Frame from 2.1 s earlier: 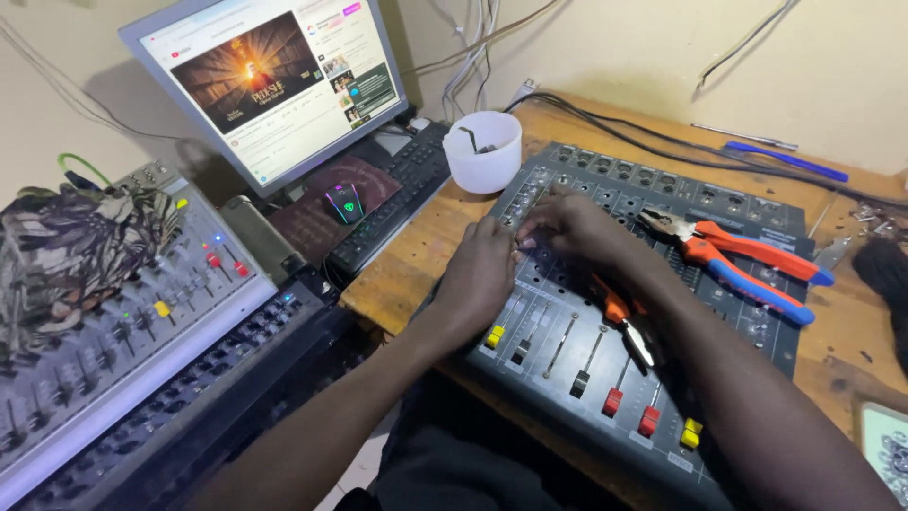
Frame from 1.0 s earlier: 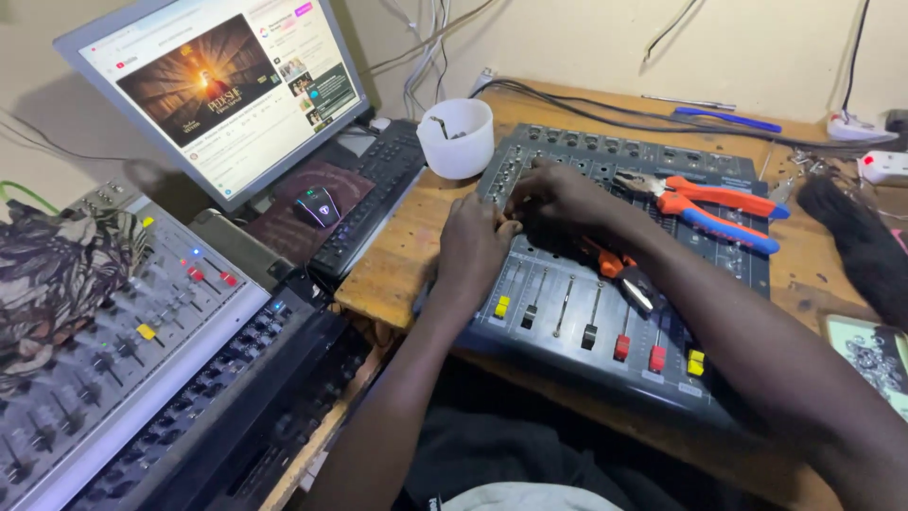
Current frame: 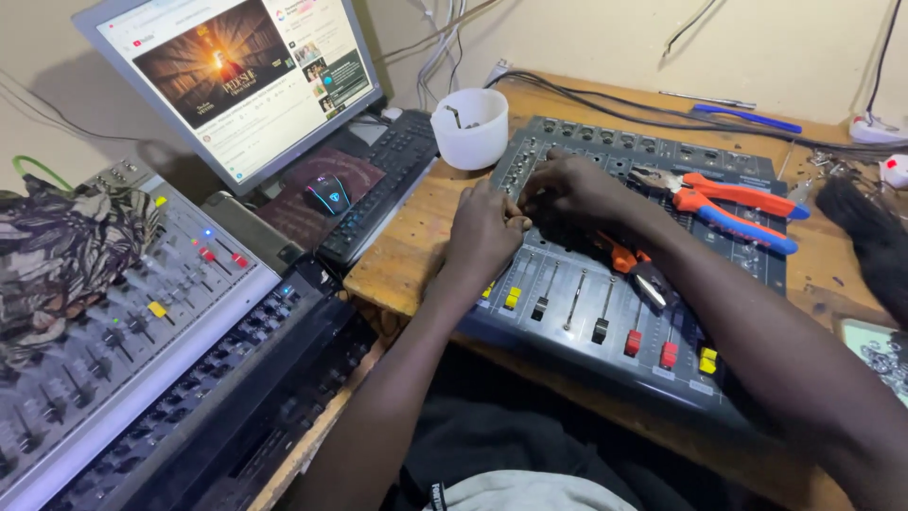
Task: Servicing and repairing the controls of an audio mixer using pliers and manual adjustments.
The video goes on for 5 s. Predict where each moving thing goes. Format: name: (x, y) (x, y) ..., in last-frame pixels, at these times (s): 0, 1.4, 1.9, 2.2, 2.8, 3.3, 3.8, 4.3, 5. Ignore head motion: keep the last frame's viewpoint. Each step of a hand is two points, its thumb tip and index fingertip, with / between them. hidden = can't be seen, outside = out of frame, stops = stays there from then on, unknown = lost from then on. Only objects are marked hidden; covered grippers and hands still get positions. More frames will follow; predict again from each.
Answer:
left hand: (526, 222)/(516, 224) (517, 213)/(515, 210) (522, 213)/(513, 209) (529, 219)/(519, 211) (535, 220)/(520, 197) (530, 224)/(519, 217) (525, 228)/(515, 221) (531, 224)/(516, 215) (553, 168)/(559, 167)
right hand: (541, 205)/(531, 202) (553, 203)/(536, 201) (547, 202)/(535, 200) (549, 205)/(536, 202) (547, 208)/(534, 202) (547, 206)/(534, 200) (542, 205)/(533, 201) (541, 207)/(535, 201) (550, 155)/(557, 170)

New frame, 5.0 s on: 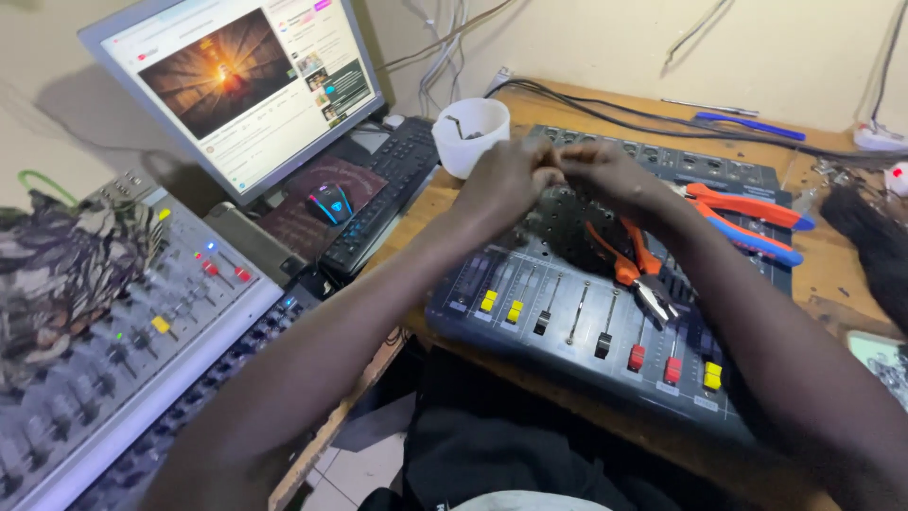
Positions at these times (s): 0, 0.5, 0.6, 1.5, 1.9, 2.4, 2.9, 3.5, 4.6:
left hand: (551, 180)/(557, 178) (730, 200)/(737, 189) (738, 207)/(746, 201) (516, 228)/(518, 226) (522, 237)/(517, 235) (512, 245)/(516, 241) (512, 244)/(516, 242) (507, 246)/(513, 243) (501, 246)/(515, 227)
right hand: (548, 165)/(556, 181) (752, 180)/(718, 201) (795, 204)/(765, 228) outside/(894, 249) (593, 166)/(573, 158) (560, 205)/(544, 183) (551, 220)/(536, 197) (550, 236)/(526, 209) (548, 223)/(534, 205)

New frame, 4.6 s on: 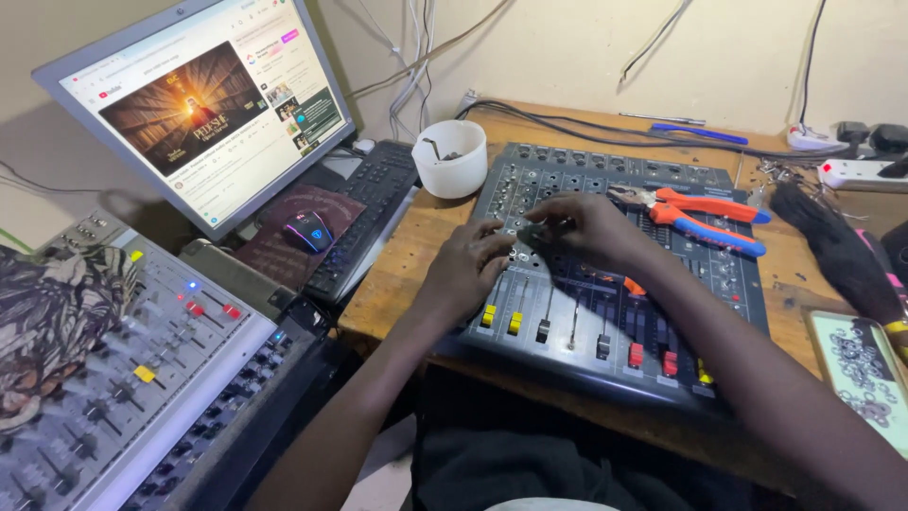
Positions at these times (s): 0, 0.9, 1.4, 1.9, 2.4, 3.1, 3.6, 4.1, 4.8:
left hand: (504, 260)/(516, 241) (495, 253)/(503, 233) (496, 246)/(503, 239) (500, 259)/(500, 256) (509, 259)/(503, 254) (513, 260)/(508, 250) (511, 266)/(503, 250) (504, 244)/(502, 231) (501, 262)/(510, 257)
right hand: (546, 235)/(531, 219) (539, 251)/(522, 238) (541, 258)/(525, 243) (524, 266)/(520, 257) (523, 259)/(521, 256) (539, 238)/(543, 234) (529, 260)/(520, 256) (520, 264)/(519, 265) (561, 220)/(566, 226)

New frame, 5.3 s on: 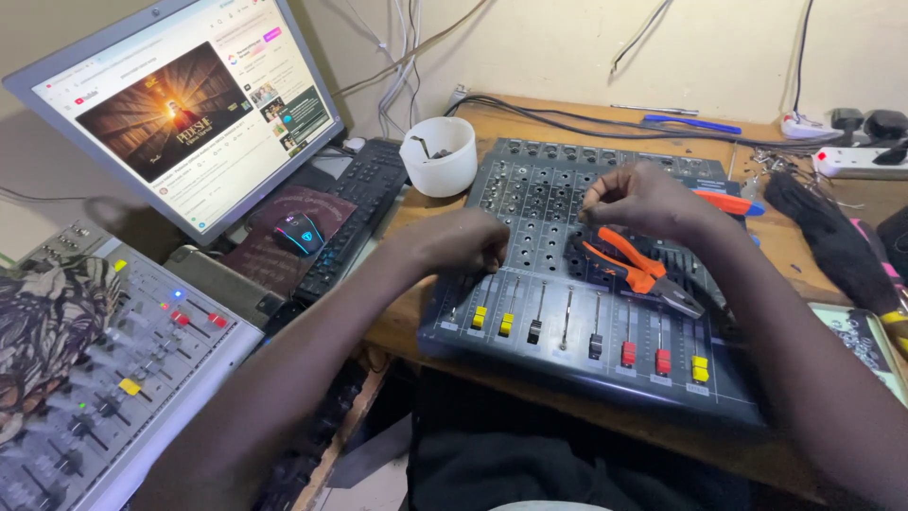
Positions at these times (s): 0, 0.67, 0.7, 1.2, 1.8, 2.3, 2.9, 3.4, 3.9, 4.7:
left hand: (496, 274)/(494, 262) (497, 277)/(497, 269) (503, 272)/(499, 266) (865, 342)/(858, 335) (871, 379)/(889, 403) (831, 330)/(843, 342) (539, 163)/(544, 157) (535, 158)/(529, 156) (606, 129)/(610, 129) (617, 176)/(623, 175)
right hand: (585, 218)/(588, 221) (673, 224)/(675, 232) (685, 228)/(688, 234) outside outside (907, 352)/(890, 343) (588, 157)/(581, 152) (574, 158)/(566, 151) (608, 138)/(609, 130) (899, 369)/(888, 379)

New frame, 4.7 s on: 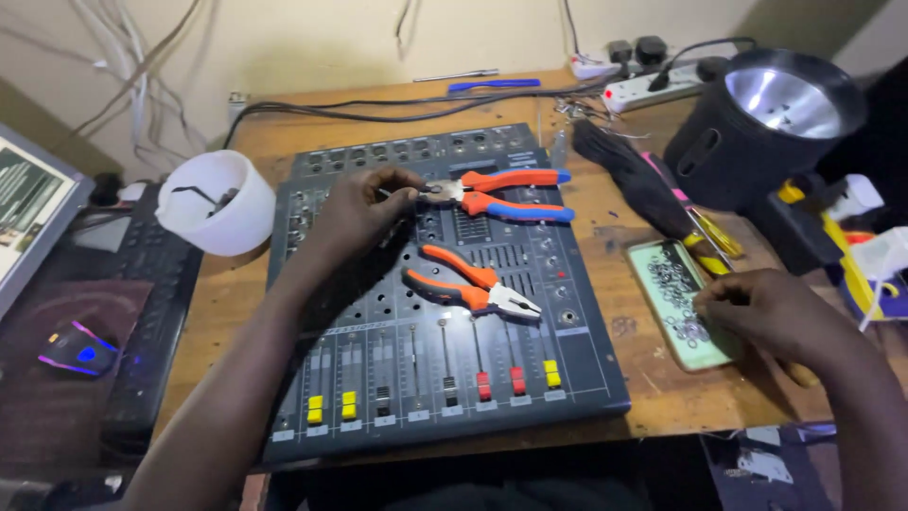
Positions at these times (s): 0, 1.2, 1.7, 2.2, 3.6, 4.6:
orange and black handled pliers: (472, 288) (407, 194) (249, 156) (249, 146) (231, 159) (222, 178)
left hand: (410, 194)/(418, 189) (240, 237)/(243, 214) (238, 175)/(229, 143) (243, 160)/(243, 130) (246, 175)/(245, 150) (228, 193)/(220, 169)
right hand: (702, 304)/(697, 312) (341, 166)/(350, 167) (209, 100)/(206, 57) (234, 148)/(188, 70) (184, 126)/(144, 94) (199, 162)/(140, 107)

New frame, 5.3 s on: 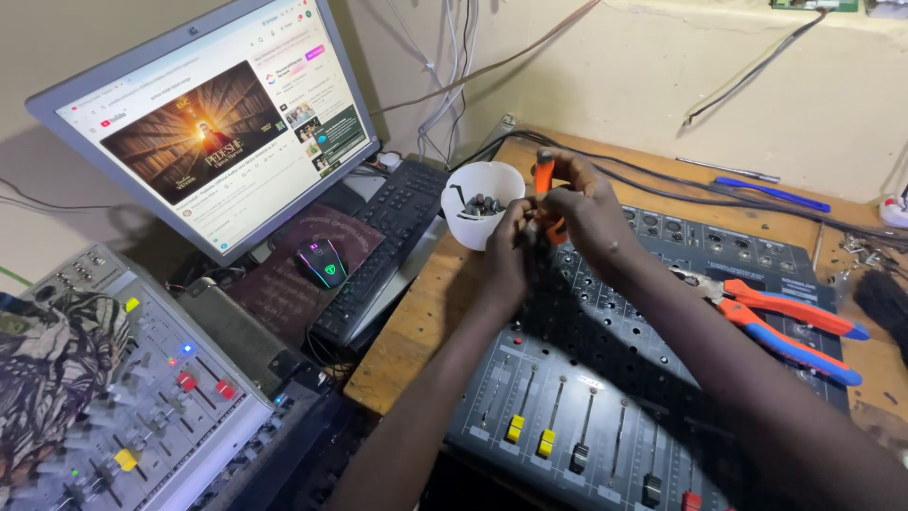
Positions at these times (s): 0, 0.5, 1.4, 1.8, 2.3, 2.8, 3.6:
left hand: (540, 218)/(554, 205) (549, 232)/(545, 213) (533, 247)/(526, 254) (543, 250)/(548, 248) (536, 261)/(544, 267) (550, 223)/(538, 214) (554, 211)/(555, 203)
right hand: (548, 208)/(540, 159) (567, 197)/(529, 176) (556, 193)/(559, 156) (566, 201)/(532, 185) (569, 195)/(580, 141) (563, 196)/(592, 142) (560, 193)/(555, 163)

